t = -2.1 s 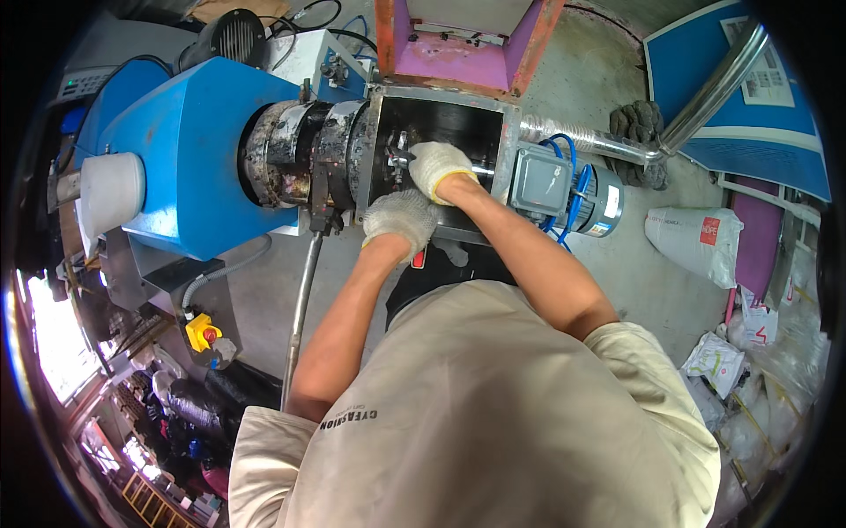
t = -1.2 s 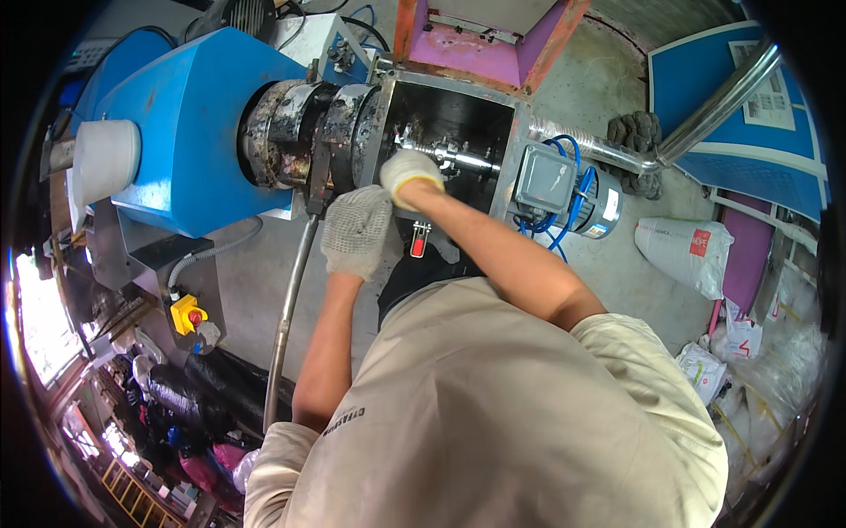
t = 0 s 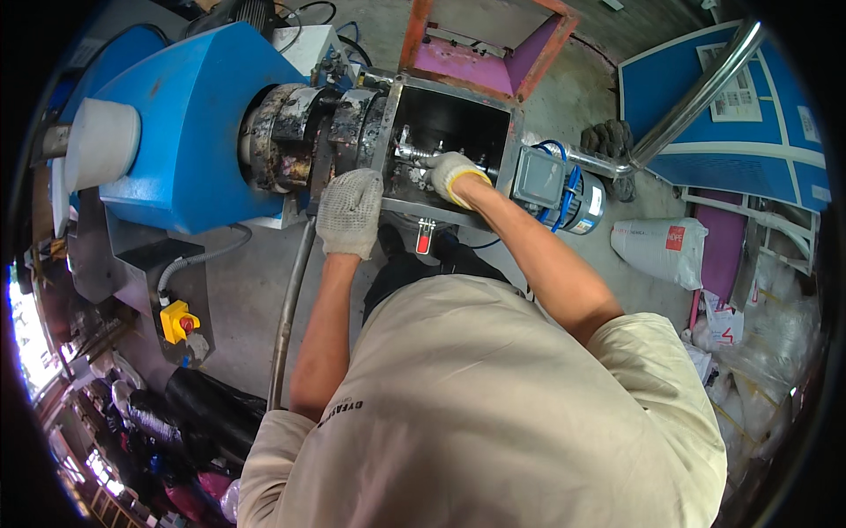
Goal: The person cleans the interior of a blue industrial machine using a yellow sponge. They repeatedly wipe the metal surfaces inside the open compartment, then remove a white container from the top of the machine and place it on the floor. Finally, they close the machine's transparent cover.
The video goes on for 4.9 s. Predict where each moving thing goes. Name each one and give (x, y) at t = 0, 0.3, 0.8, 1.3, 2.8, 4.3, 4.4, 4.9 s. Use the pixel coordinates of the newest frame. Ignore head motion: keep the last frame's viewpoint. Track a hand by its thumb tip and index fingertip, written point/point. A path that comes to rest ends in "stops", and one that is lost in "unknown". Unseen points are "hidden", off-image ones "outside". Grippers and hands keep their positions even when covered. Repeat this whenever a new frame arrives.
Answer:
flat metal scraper blade: (426, 161) (422, 151) (411, 143) (402, 136) (423, 147) (463, 117) (471, 120) (424, 129)
left hand: (374, 189)/(373, 176) (414, 194)/(412, 186) (426, 202)/(416, 201) (431, 204)/(417, 203) (432, 209)/(422, 207) (457, 183)/(459, 151) (457, 183)/(459, 147) (463, 171)/(458, 156)
right hand: (428, 174)/(425, 169) (440, 161)/(432, 147) (419, 143)/(416, 142) (414, 135)/(415, 135) (435, 148)/(435, 140) (491, 124)/(484, 119) (498, 130)/(491, 125) (440, 135)/(441, 121)

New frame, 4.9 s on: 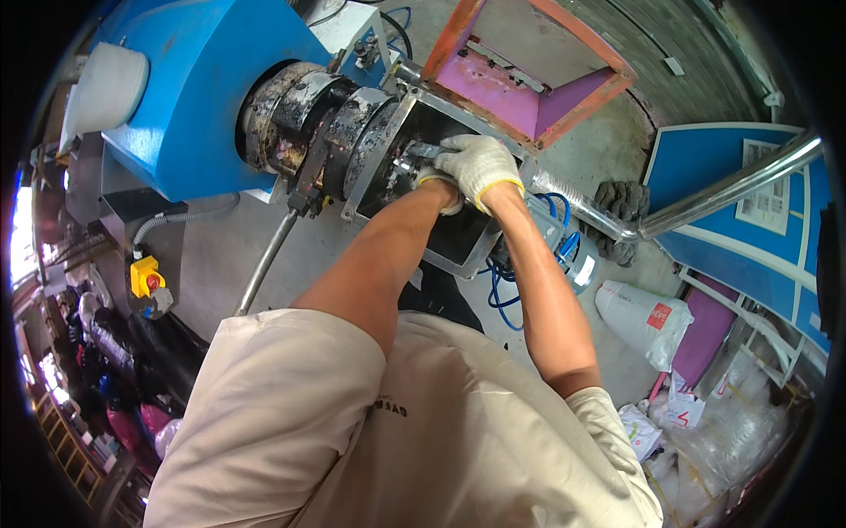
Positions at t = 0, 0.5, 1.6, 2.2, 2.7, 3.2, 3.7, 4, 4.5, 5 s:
flat metal scraper blade: (427, 150) (418, 146) (408, 160) (420, 139) (421, 146) (410, 149) (412, 144) (410, 144) (416, 141) (422, 138)
right hand: (441, 162)/(449, 145) (435, 152)/(440, 137) (417, 171)/(424, 161) (436, 146)/(434, 136) (434, 155)/(434, 138) (424, 154)/(424, 142) (426, 147)/(432, 143) (419, 141)/(427, 134) (424, 143)/(428, 142) (432, 145)/(438, 131)

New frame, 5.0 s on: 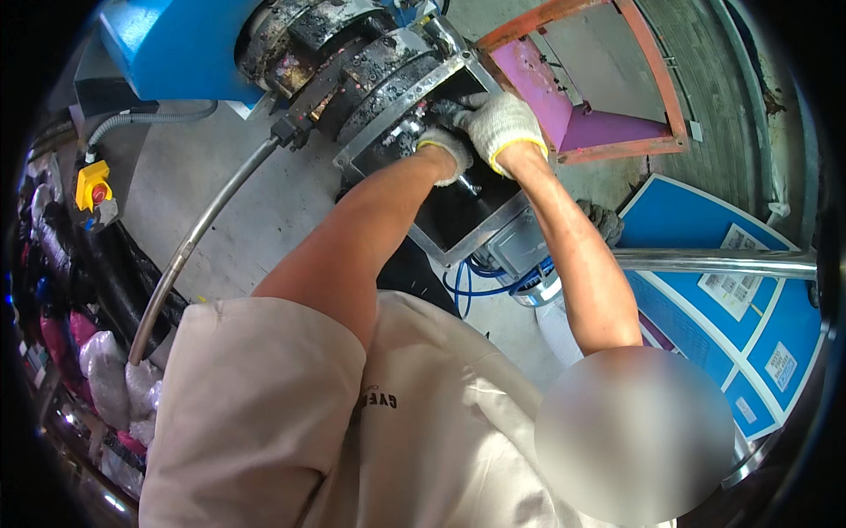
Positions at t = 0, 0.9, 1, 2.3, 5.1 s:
flat metal scraper blade: (448, 110) (432, 116) (432, 116) (441, 116) hidden
right hand: (457, 122)/(466, 109) (442, 121)/(448, 110) (441, 120)/(449, 112) (449, 119)/(454, 107) (416, 122)/(424, 120)

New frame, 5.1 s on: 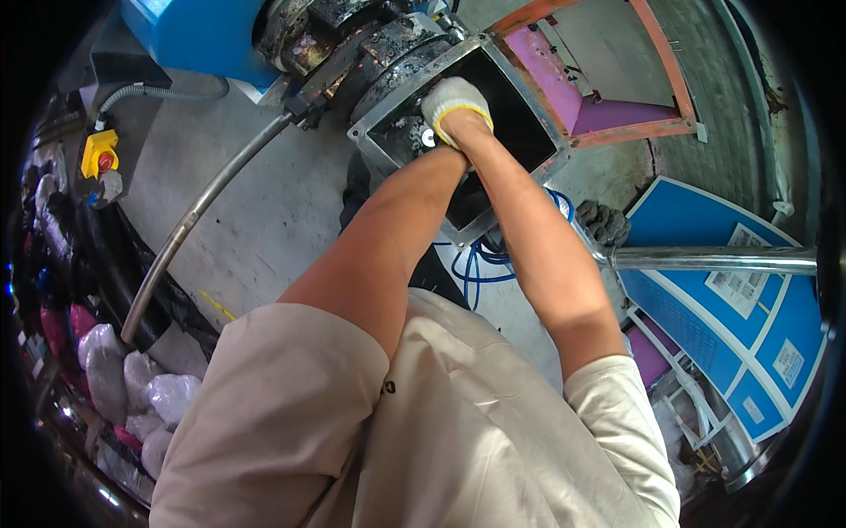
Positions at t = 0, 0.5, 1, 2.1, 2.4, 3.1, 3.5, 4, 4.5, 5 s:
flat metal scraper blade: hidden (432, 96) (441, 107) (423, 118) (418, 121) hidden hidden (414, 108) (423, 114) (423, 112)
right hand: (429, 100)/(436, 100) (444, 99)/(448, 93) (449, 114)/(458, 102) (428, 141)/(427, 138) (418, 128)/(422, 136) (413, 138)/(411, 137) (412, 137)/(414, 137) (423, 126)/(425, 127) (433, 128)/(434, 132) (421, 127)/(424, 133)

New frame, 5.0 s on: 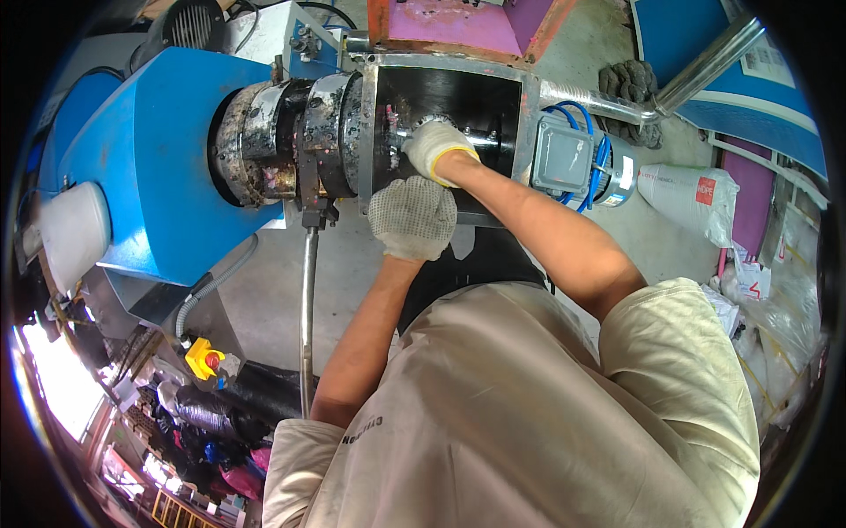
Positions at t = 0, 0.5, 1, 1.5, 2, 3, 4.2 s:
flat metal scraper blade: (399, 138) (397, 137) (405, 133) (398, 137) (406, 133) (479, 99) (515, 112)
left hand: (444, 197)/(433, 198) (440, 198)/(431, 197) (440, 199)/(432, 195) (443, 195)/(435, 195) (442, 195)/(432, 195) (391, 136)/(379, 130) (388, 152)/(377, 144)
right hand: (410, 149)/(417, 148) (402, 140)/(402, 161) (425, 145)/(427, 148) (408, 140)/(417, 138) (420, 154)/(425, 148) (497, 119)/(491, 120) (532, 132)/(520, 135)

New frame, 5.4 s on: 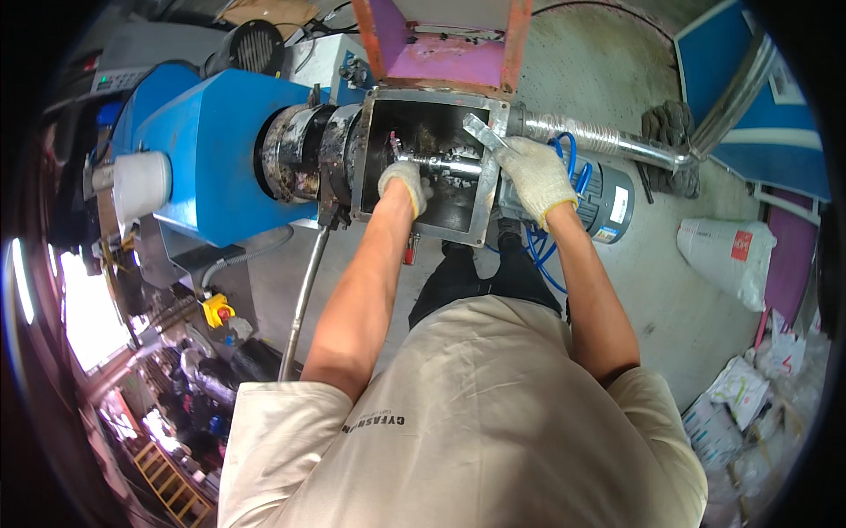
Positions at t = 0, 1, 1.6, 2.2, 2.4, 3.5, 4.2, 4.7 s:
flat metal scraper blade: (484, 133) (487, 142) (485, 135) (488, 135) (484, 136) (494, 128) (425, 181) hidden
left hand: (414, 162)/(423, 167) (425, 165)/(426, 164) (410, 142)/(409, 138) (415, 148)/(414, 142) (414, 146)/(416, 141) (216, 223)/(218, 218) (201, 287)/(203, 281) (146, 286)/(138, 272)
right hand: (500, 153)/(503, 154) (502, 156)/(504, 163) (500, 156)/(504, 160) (502, 152)/(505, 160) (497, 153)/(501, 160) (510, 151)/(510, 162) (434, 199)/(442, 192) (407, 169)/(416, 166)

